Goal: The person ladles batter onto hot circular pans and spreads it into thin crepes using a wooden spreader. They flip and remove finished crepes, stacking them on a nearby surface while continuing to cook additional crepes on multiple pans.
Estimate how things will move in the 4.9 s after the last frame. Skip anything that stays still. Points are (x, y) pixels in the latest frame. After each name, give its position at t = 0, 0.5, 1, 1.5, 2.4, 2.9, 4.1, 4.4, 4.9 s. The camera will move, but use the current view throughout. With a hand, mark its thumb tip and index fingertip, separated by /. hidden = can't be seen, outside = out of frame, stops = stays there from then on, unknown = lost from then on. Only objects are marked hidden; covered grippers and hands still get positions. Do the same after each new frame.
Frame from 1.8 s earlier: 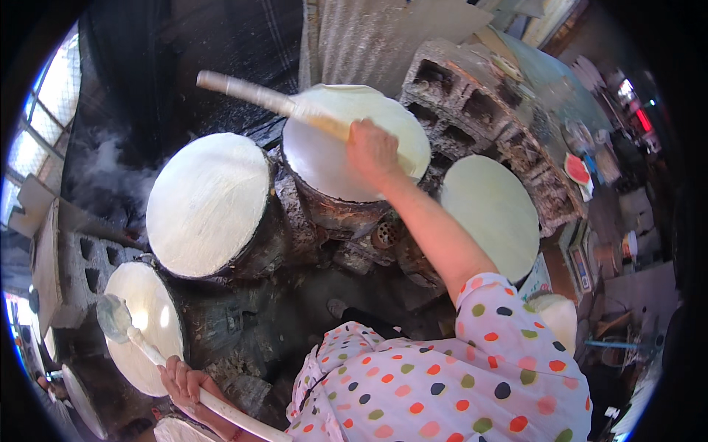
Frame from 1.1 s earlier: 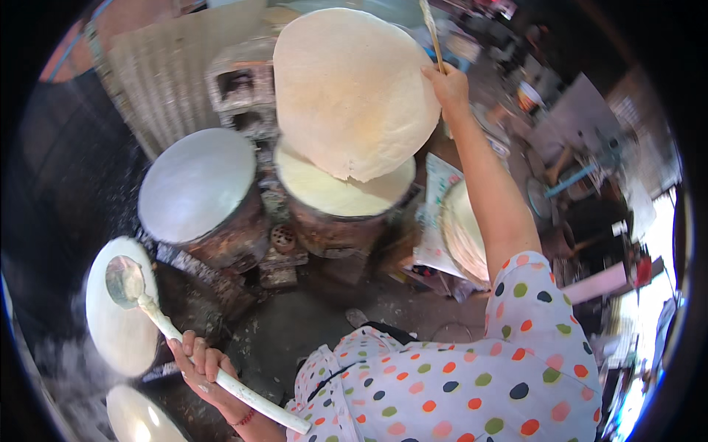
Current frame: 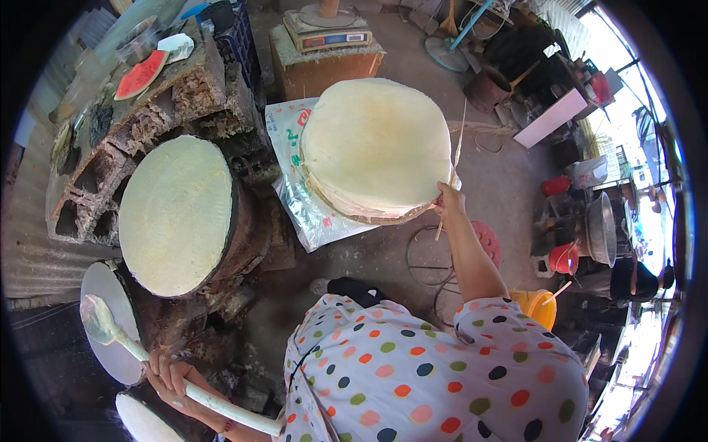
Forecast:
metal ladle with long white handle: (171, 379) (192, 382) (242, 434) outside (449, 376) (526, 420) outside (114, 384) (127, 322)
flat wooden spreader stick: (455, 166) (456, 161) (269, 134) outside (431, 417) outside (215, 426) (137, 293) (139, 290)
large thin round crepe: (376, 144) (346, 143) stops
left hand: (143, 367)/(155, 376) (164, 374)/(170, 377) (219, 441)/(226, 440) outside (453, 381)/(450, 380) (537, 422)/(530, 424) outside (92, 378)/(91, 370) (123, 314)/(108, 305)
right hand: (438, 180)/(438, 187) (444, 179)/(446, 189) (299, 183)/(299, 190) outside (420, 425)/(419, 417) outside (239, 385)/(226, 397) (165, 306)/(155, 295) (170, 306)/(159, 294)

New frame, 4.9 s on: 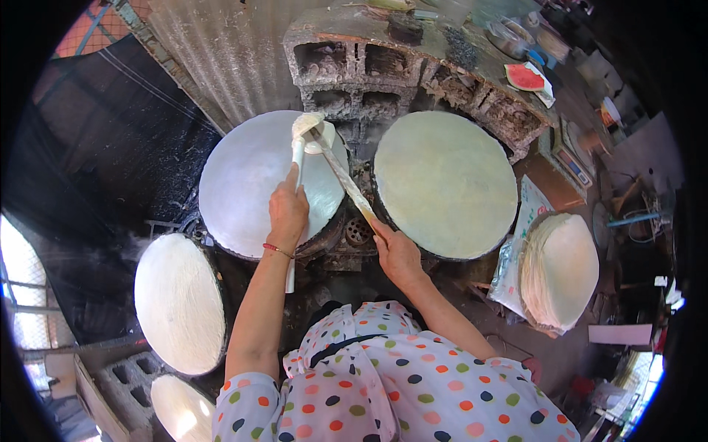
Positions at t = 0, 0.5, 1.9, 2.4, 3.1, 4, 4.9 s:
metal ladle with long white handle: (295, 199) (220, 160) (218, 225) (204, 242) (196, 262) (224, 308) (239, 319)
flat wooden spreader stick: (354, 193) (342, 207) (272, 188) (269, 178) (261, 183) (270, 200) (290, 208)
left hand: (300, 188)/(292, 163) (226, 154)/(212, 132) (212, 216)/(207, 205) (198, 230)/(199, 221) (193, 248)/(197, 233) (216, 292)/(213, 278) (233, 303)/(229, 290)
right hand: (375, 238)/(373, 218) (342, 234)/(344, 220) (308, 212)/(303, 198) (309, 199)/(304, 187) (298, 191)/(287, 185) (316, 189)/(303, 188) (346, 192)/(331, 189)

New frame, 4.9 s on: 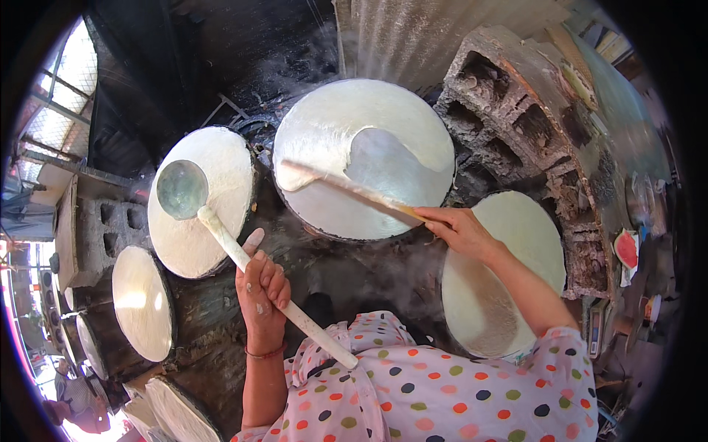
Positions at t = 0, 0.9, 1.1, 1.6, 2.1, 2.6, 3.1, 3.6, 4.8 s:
metal ladle with long white handle: (252, 269) (177, 300) (172, 304) (179, 308) (199, 307) (219, 301) (228, 295) stops
flat wooden spreader stick: (371, 196) (282, 200) (298, 232) (289, 242) (358, 256) (368, 256) (385, 245) (425, 229) (399, 214)
left hand: (257, 252)/(261, 232) (175, 287)/(182, 266) (171, 291)/(178, 270) (179, 297)/(187, 276) (203, 297)/(213, 274) (225, 290)/(236, 268) (235, 281)/(247, 259) stops
right hand: (430, 224)/(418, 209) (276, 214)/(277, 207) (291, 249)/(283, 247) (292, 265)/(292, 261) (352, 277)/(349, 279) (374, 293)/(376, 290) (402, 292)/(404, 289) (422, 264)/(427, 265) (397, 237)/(405, 218)

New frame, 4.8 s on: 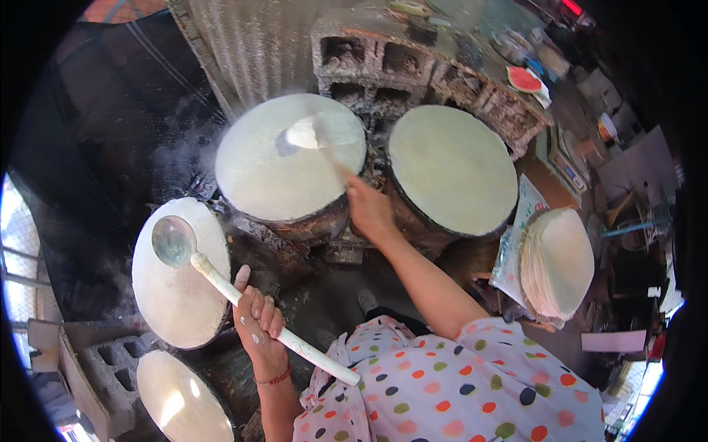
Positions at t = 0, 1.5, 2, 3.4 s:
metal ladle with long white handle: (249, 307) (290, 211) (278, 246) (328, 253)
flat wooden spreader stick: (343, 175) (361, 205) (325, 169) (330, 224)
left hand: (246, 288)/(247, 268) (292, 199)/(267, 188) (258, 208)/(265, 218) (316, 228)/(326, 214)
right hand: (353, 191)/(350, 175) (367, 228)/(361, 216) (368, 207)/(359, 184) (532, 108)/(542, 96)

